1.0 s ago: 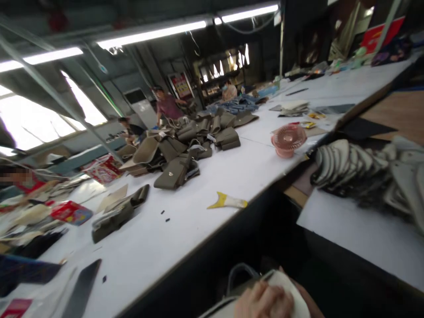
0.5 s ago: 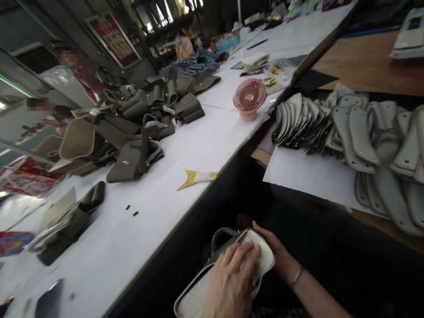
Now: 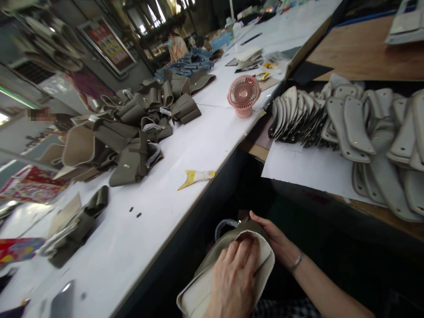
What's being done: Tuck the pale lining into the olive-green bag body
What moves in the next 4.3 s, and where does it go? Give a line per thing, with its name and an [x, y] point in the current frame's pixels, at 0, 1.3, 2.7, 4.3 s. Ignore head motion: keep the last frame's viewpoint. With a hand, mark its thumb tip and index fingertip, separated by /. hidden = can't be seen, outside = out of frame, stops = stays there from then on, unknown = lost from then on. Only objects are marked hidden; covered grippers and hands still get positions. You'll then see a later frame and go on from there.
olive-green bag with pale lining: [227, 269] [228, 276] [222, 273] [226, 279]
left hand: [251, 266]/[257, 244] [240, 230]/[252, 230] [249, 263]/[250, 253] [248, 233]/[259, 235]
right hand: [246, 217]/[243, 227] [257, 230]/[256, 226] [256, 236]/[250, 231] [260, 244]/[257, 245]

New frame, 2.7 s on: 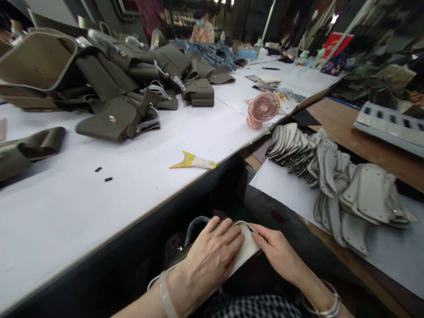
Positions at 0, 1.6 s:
left hand: [241, 252]/[243, 243] [242, 226]/[250, 230]
right hand: [251, 230]/[241, 225] [254, 238]/[246, 238]

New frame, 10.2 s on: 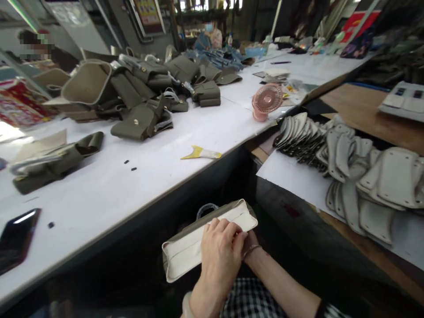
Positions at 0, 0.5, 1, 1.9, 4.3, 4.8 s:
olive-green bag with pale lining: [209, 238] [204, 239] [206, 238] [211, 231] [209, 236] [211, 230]
left hand: [244, 234]/[242, 242] [240, 231]/[237, 241] [237, 229]/[237, 238] [205, 255]/[207, 260] [139, 219]/[154, 223] [265, 182]/[271, 213]

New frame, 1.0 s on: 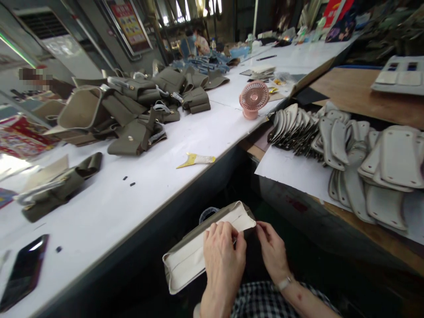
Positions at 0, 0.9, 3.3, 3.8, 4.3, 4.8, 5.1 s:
olive-green bag with pale lining: [207, 245] [211, 237] [209, 243] [210, 236] [216, 234] [219, 240] [219, 238]
yellow forked scraper tool: [196, 160] [196, 160] [191, 160] hidden hidden [269, 231] [309, 258]
left hand: [236, 232]/[237, 242] [205, 263]/[206, 268] [138, 234]/[155, 235] [257, 181]/[268, 212] [264, 196]/[261, 232] [242, 225]/[258, 226] [247, 226]/[266, 225]
right hand: [260, 231]/[254, 224] [228, 274]/[218, 257] [192, 162]/[192, 158] unknown

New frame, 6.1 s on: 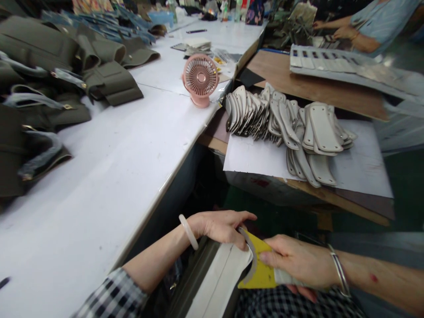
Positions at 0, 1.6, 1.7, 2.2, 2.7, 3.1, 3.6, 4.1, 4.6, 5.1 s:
olive-green bag with pale lining: [213, 278] [216, 286] [218, 279] [226, 266] [222, 268] [217, 294] [219, 287] [221, 283] [221, 278] [221, 272]
yellow forked scraper tool: [264, 267] hidden [210, 212] [207, 232] [228, 223] [241, 217] [233, 215] [235, 216] [243, 187] [249, 241]
left hand: [248, 254]/[258, 218] [225, 237]/[230, 231] [225, 237]/[232, 234] [225, 243]/[232, 248] [223, 237]/[226, 248] [223, 237]/[212, 217] [220, 237]/[195, 212] [221, 239]/[225, 226] unknown

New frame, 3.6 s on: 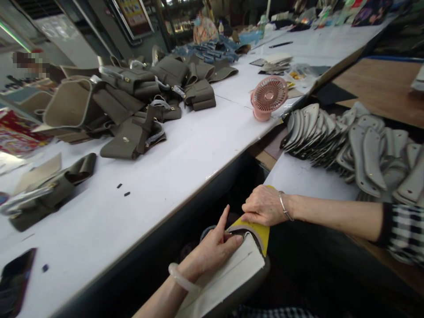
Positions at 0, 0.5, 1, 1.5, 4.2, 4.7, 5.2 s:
olive-green bag with pale lining: [225, 278] [227, 274] [229, 271] [231, 268] hidden hidden [216, 271]
yellow forked scraper tool: [258, 226] [260, 228] [278, 208] [266, 257] [176, 268] [157, 278] [156, 280]
left hand: [240, 236]/[226, 208] [241, 237]/[248, 232] unknown
right hand: [240, 218]/[253, 214] [239, 222]/[252, 218] [241, 227]/[253, 227] [251, 235]/[268, 245] [156, 279]/[176, 263] [138, 316]/[156, 280] outside/[155, 288]

